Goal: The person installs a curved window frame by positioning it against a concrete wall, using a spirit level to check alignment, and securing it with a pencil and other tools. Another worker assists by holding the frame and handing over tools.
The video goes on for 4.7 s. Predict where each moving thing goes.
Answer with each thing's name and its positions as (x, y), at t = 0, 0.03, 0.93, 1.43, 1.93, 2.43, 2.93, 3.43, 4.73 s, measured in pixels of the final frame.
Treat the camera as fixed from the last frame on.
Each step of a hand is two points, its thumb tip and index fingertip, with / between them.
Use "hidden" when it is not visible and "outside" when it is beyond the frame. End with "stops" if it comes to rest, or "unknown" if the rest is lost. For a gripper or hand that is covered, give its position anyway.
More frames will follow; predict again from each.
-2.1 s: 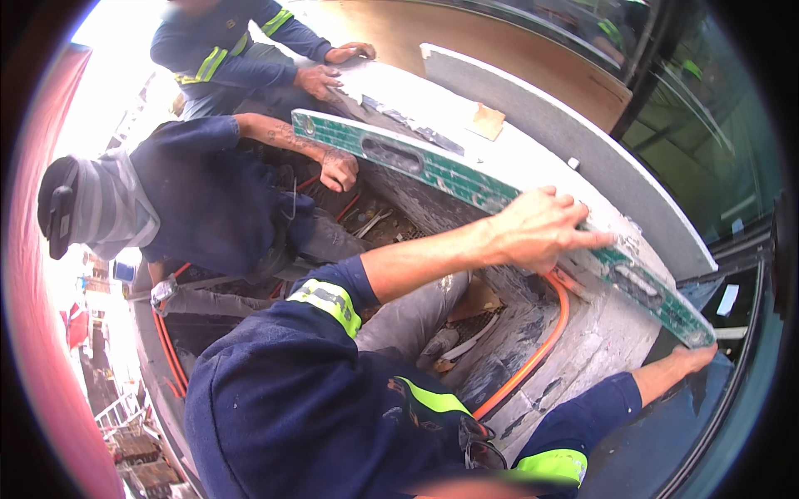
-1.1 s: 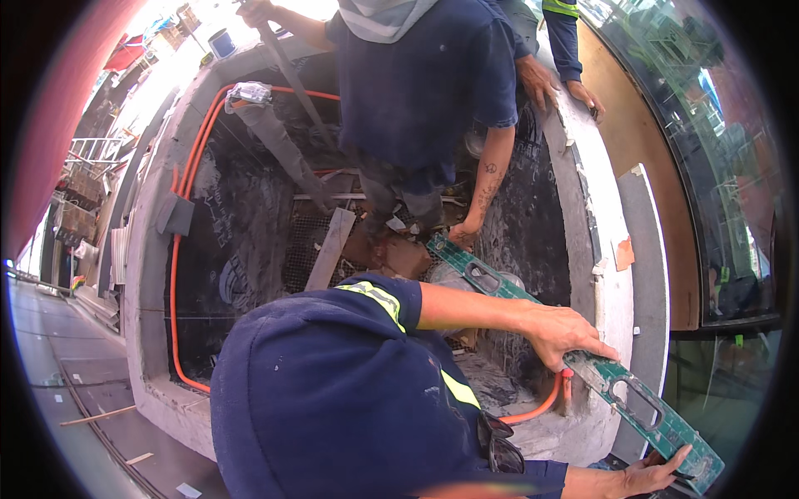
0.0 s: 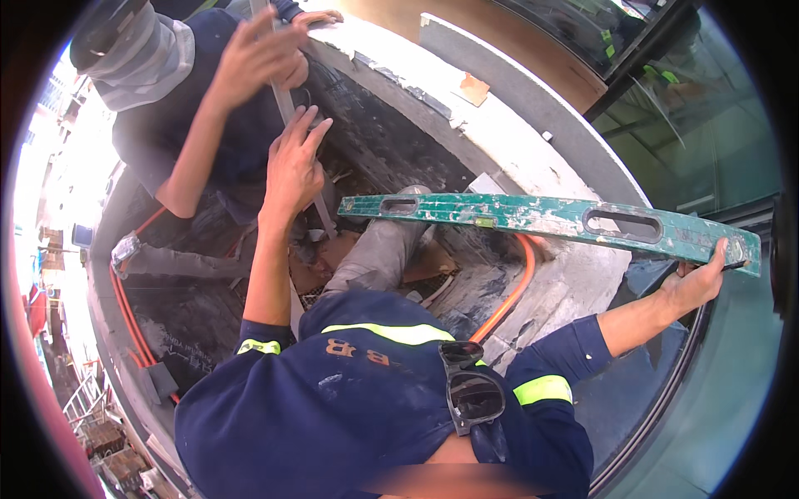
green spirit level: (524, 216) (522, 212) (525, 214) (526, 213) (535, 219) (536, 219) (537, 223) (534, 222) (369, 152)
black pencil: (734, 264) (733, 264) (732, 273) (731, 271) (731, 283) (734, 284) hidden hidden hidden
left hand: (305, 155)/(324, 119) (307, 151)/(326, 117) (308, 121)/(307, 93) outside (372, 2)/outside (405, 50)/(416, 28) (402, 51)/(412, 26) (403, 51)/(416, 27) (357, 175)/(346, 138)
right hand: (722, 238)/(713, 231) (723, 240)/(713, 231) (725, 251)/(714, 244) (726, 249)/(713, 239) (728, 261)/(718, 252) (730, 261)/(721, 250) (731, 265)/(725, 256) (730, 262)/(724, 253) (374, 127)/(377, 119)

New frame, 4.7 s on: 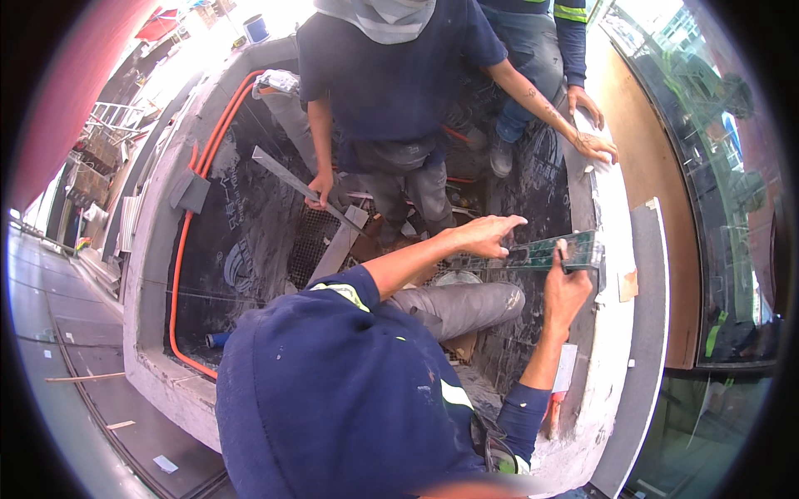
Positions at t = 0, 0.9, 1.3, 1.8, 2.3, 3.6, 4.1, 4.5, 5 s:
green spirit level: (534, 256) (513, 242) (509, 239) (511, 242) (514, 243) (528, 253) stops
black pencil: hidden hidden hidden hidden hidden (538, 262) (724, 424) outside outside
left hand: (504, 254)/(525, 221) (571, 91)/(584, 69) (580, 88)/(588, 61) (579, 87)/(584, 61) (566, 92)/(584, 92) (561, 102)/(568, 79) (572, 102)/(574, 78) (560, 95)/(565, 74) (609, 136)/(613, 127)
right hand: (559, 249)/(565, 245) (506, 250)/(515, 249) (501, 254)/(512, 249) (503, 256)/(514, 251) (503, 256)/(516, 251) (541, 260)/(537, 258) (715, 418)/(726, 400) outside (589, 497)/(593, 493)

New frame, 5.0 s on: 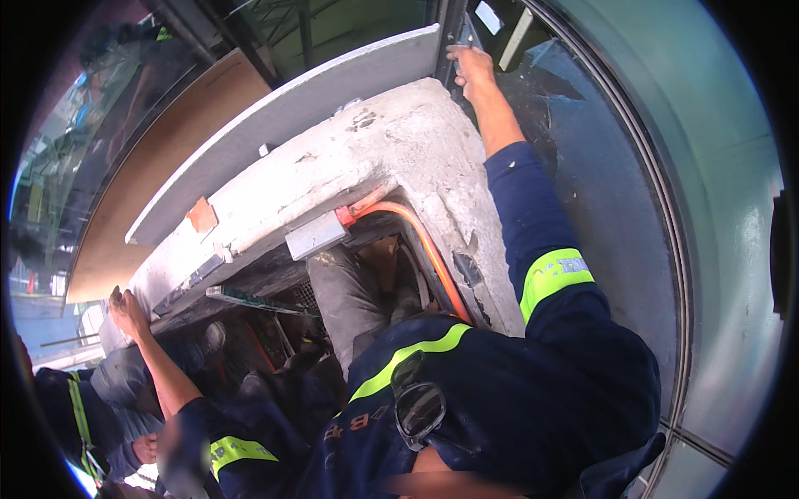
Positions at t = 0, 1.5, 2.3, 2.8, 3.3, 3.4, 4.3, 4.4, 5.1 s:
black pencil: (459, 47) (444, 75) (475, 97) (476, 94) (456, 90) (457, 89) (476, 55) (482, 55) (472, 52)
left hand: (125, 293)/(116, 289) (398, 45)/(395, 30) (409, 62)/(409, 59) (411, 65)/(407, 56) (399, 73)/(391, 59) (397, 72)/(391, 58) (293, 204)/(288, 180) (268, 233)/(259, 213) (313, 322)/(294, 310)
right hand: (456, 52)/(448, 49) (440, 76)/(440, 75) (454, 93)/(448, 83) (459, 96)/(443, 78) (443, 89)/(437, 72) (439, 89)/(436, 70) (449, 61)/(445, 54) (454, 57)/(449, 51) (454, 56)/(447, 52)

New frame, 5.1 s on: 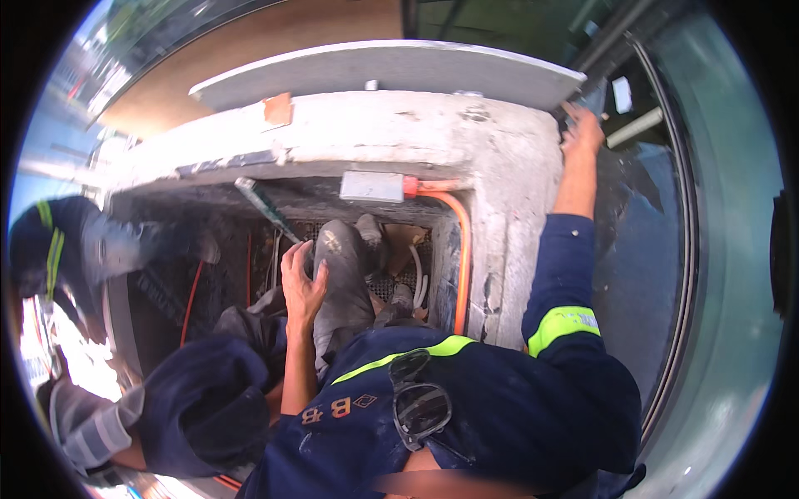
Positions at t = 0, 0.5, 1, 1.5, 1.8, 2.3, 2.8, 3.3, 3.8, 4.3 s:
black pencil: (592, 115) (582, 126) (542, 106) (456, 131) (514, 172) stops
left hand: (321, 263)/(310, 242) (362, 240)/(358, 217) (542, 130)/(534, 99) (441, 136)/(453, 125) (492, 165)/(507, 149) (504, 181)/(511, 154) (263, 154)/(252, 134) (82, 208)/(76, 223) unknown
right hand: (576, 109)/(571, 102) (603, 104)/(587, 96) (551, 105)/(524, 91) (579, 95)/(575, 94) (564, 90)/(562, 89) (560, 100)/(556, 91) (568, 99)/(564, 90) (568, 102)/(565, 92) stops

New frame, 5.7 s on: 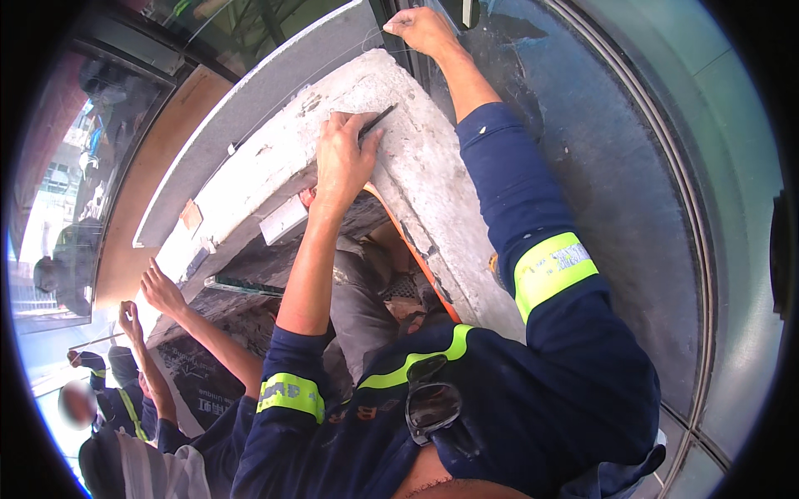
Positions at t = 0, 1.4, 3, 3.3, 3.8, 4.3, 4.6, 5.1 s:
black pencil: (377, 120) hidden (131, 278) (269, 254) (332, 287) (329, 285) (330, 279) (281, 272)
thin string line: (268, 115) (253, 115) (248, 121) (249, 114) (231, 131) (256, 105) (254, 104) (231, 124)
left hand: (378, 135)/(371, 116) (337, 276)/(332, 273) (143, 259)/(143, 267) (272, 258)/(265, 250) (342, 289)/(328, 279) (339, 284)/(326, 273) (340, 280)/(327, 268) (286, 272)/(274, 260)

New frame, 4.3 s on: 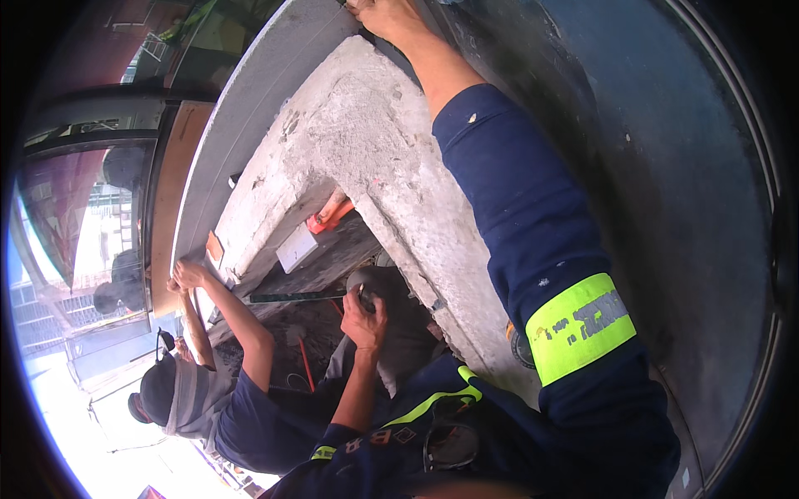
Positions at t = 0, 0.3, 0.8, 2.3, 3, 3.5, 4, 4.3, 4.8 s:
black pencil: (363, 296) (364, 290) (307, 294) (290, 87) (328, 48) (323, 50) (307, 162) (327, 241) (349, 309)
thin string line: (240, 135) (238, 134) (231, 151) (224, 176) (239, 165) (234, 166) (232, 155) (234, 146) (241, 139)
left hand: (373, 296)/(359, 285) (374, 291)/(360, 280) (313, 293)/(298, 283) (289, 89)/(279, 76) (306, 70)/(305, 64) (305, 68)/(304, 64) (308, 147)/(306, 127) (328, 211)/(328, 196) (349, 300)/(352, 289)
right hand: outside outside outside (353, 7)/(358, 6) (367, 5)/(372, 1) (351, 11)/(359, 3) (346, 10)/(347, 1) (345, 4)/outside (345, 1)/outside

